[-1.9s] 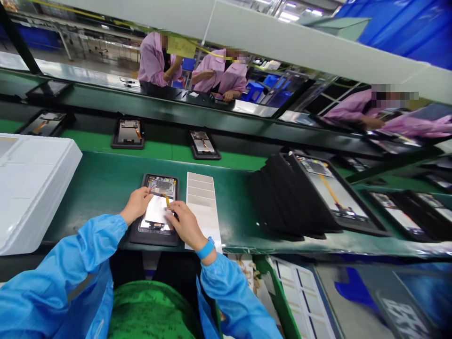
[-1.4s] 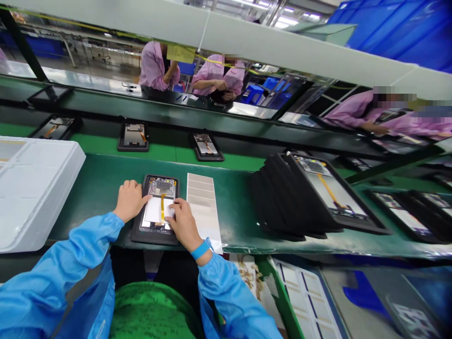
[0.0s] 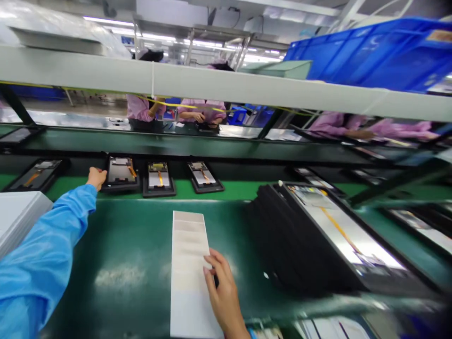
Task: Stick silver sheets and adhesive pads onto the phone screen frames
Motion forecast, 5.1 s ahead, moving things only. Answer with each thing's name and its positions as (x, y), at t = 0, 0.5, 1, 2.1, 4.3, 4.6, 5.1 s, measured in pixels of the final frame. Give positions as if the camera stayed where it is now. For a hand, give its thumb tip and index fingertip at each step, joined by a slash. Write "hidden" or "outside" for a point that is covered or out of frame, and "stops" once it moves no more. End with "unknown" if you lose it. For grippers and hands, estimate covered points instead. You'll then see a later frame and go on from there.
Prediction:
flat silver sheet: hidden hidden hidden hidden hidden (15, 310) (100, 331)
translucent adhesive pad: hidden (187, 279) (187, 279) (119, 265) hidden hidden hidden
right hand: (210, 269)/(205, 258) (212, 299)/(205, 288) (211, 284)/(206, 278) (130, 248)/(130, 252) (111, 317)/(110, 308) outside outside

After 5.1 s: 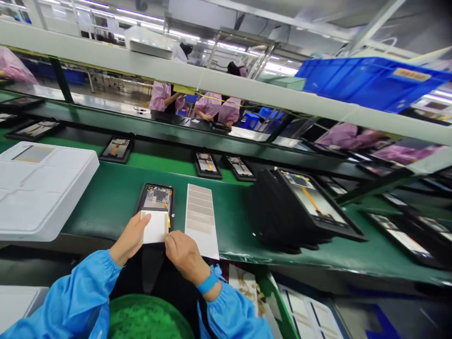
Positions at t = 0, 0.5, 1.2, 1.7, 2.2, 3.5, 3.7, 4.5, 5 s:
flat silver sheet: (155, 227) (162, 233) (168, 241) (170, 249) (185, 257) (139, 222) (153, 214) stops
left hand: (155, 214)/(158, 210) (160, 220)/(163, 216) (166, 223)/(172, 219) (167, 229)/(175, 224) (179, 234)/(188, 231) (139, 209)/(138, 209) (153, 203)/(150, 202) stops
right hand: (170, 240)/(167, 246) (179, 254)/(172, 251) (182, 251)/(174, 245) (184, 246)/(179, 248) (246, 292)/(244, 294) (172, 208)/(168, 200) (171, 198)/(167, 194) (178, 211)/(176, 210) (163, 227)/(161, 221)

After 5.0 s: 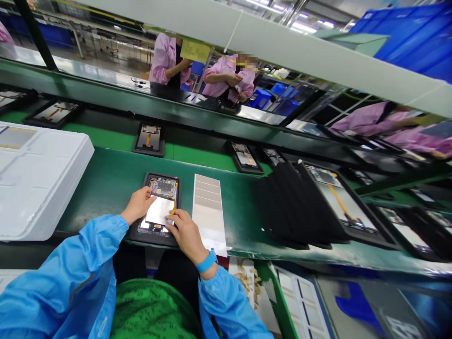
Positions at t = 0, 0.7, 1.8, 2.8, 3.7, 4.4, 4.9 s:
black screen frame with orange cable: (158, 209) (166, 202) (213, 147) stops
black screen frame with orange cable: (149, 137) (149, 137) (168, 142) (159, 210) stops
flat silver sheet: (160, 210) (168, 205) (213, 149) stops
translucent adhesive pad: hidden hidden hidden (208, 219) (158, 200) (155, 193) (156, 191)
left hand: (155, 198)/(154, 197) (156, 193)/(150, 179) (165, 137)/(153, 134) (197, 241)/(207, 230) (147, 217)/(157, 211) (150, 205)/(158, 197) (153, 202)/(158, 196)
right hand: (169, 224)/(165, 219) (183, 218)/(184, 206) (217, 224)/(212, 215) (223, 229)/(218, 221) (164, 193)/(164, 196) (161, 190)/(160, 193) (162, 188)/(163, 185)

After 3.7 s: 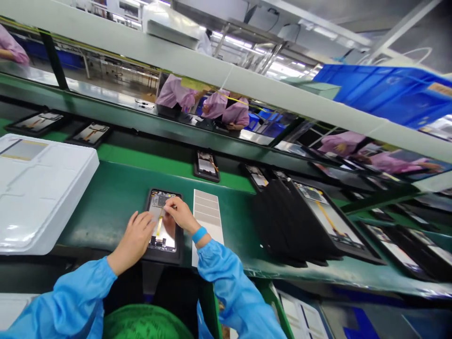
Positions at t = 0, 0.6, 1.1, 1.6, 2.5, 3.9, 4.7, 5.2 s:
flat silver sheet: (24, 149) (24, 149) (24, 149) (24, 149) (26, 139) (167, 246) (174, 252) (165, 252)
left hand: (150, 231)/(159, 225) (152, 218)/(159, 211) (155, 215)/(160, 210) (147, 215)/(145, 203) (18, 141)/(12, 140) (175, 238)/(173, 229) (185, 245)/(182, 233) unknown
right hand: (166, 207)/(166, 210) (162, 204)/(161, 206) (163, 202)/(164, 199) (161, 196)/(164, 197) unknown

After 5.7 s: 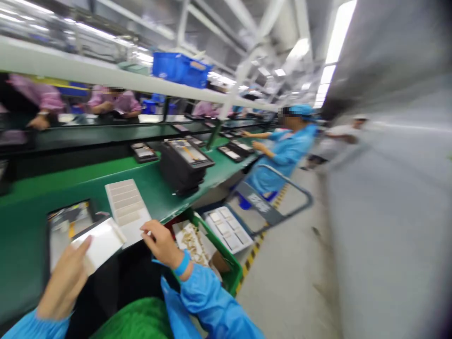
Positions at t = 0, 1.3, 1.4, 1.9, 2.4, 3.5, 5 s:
flat silver sheet: (100, 244) (97, 251) (98, 252) (110, 255) (106, 247) (113, 249) (70, 234)
left hand: (96, 239)/(99, 232) (96, 238)/(99, 233) (97, 237)/(101, 232) (101, 238)/(110, 231) (97, 233)/(105, 226) (88, 251)/(89, 238) (59, 225)/(57, 227)
right hand: (141, 236)/(138, 232) (125, 252)/(121, 256) (124, 255)/(124, 262) (136, 226)/(129, 226) (110, 271)/(102, 274) (122, 244)/(114, 236) (98, 206)/(94, 206)

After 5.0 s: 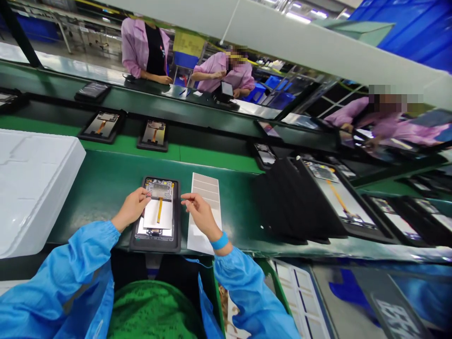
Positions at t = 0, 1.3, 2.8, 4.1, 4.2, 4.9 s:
black screen frame with orange cable: (154, 134) (154, 134) hidden (160, 214) stops
flat silver sheet: (158, 214) (155, 217) (224, 147) stops
translucent adhesive pad: hidden hidden hidden (205, 214) (205, 214) (169, 207)
right hand: (187, 202)/(183, 197) (169, 223)/(161, 222) (216, 217)/(212, 211) (217, 228)/(212, 222) (217, 229)/(212, 221) (175, 198)/(178, 192)

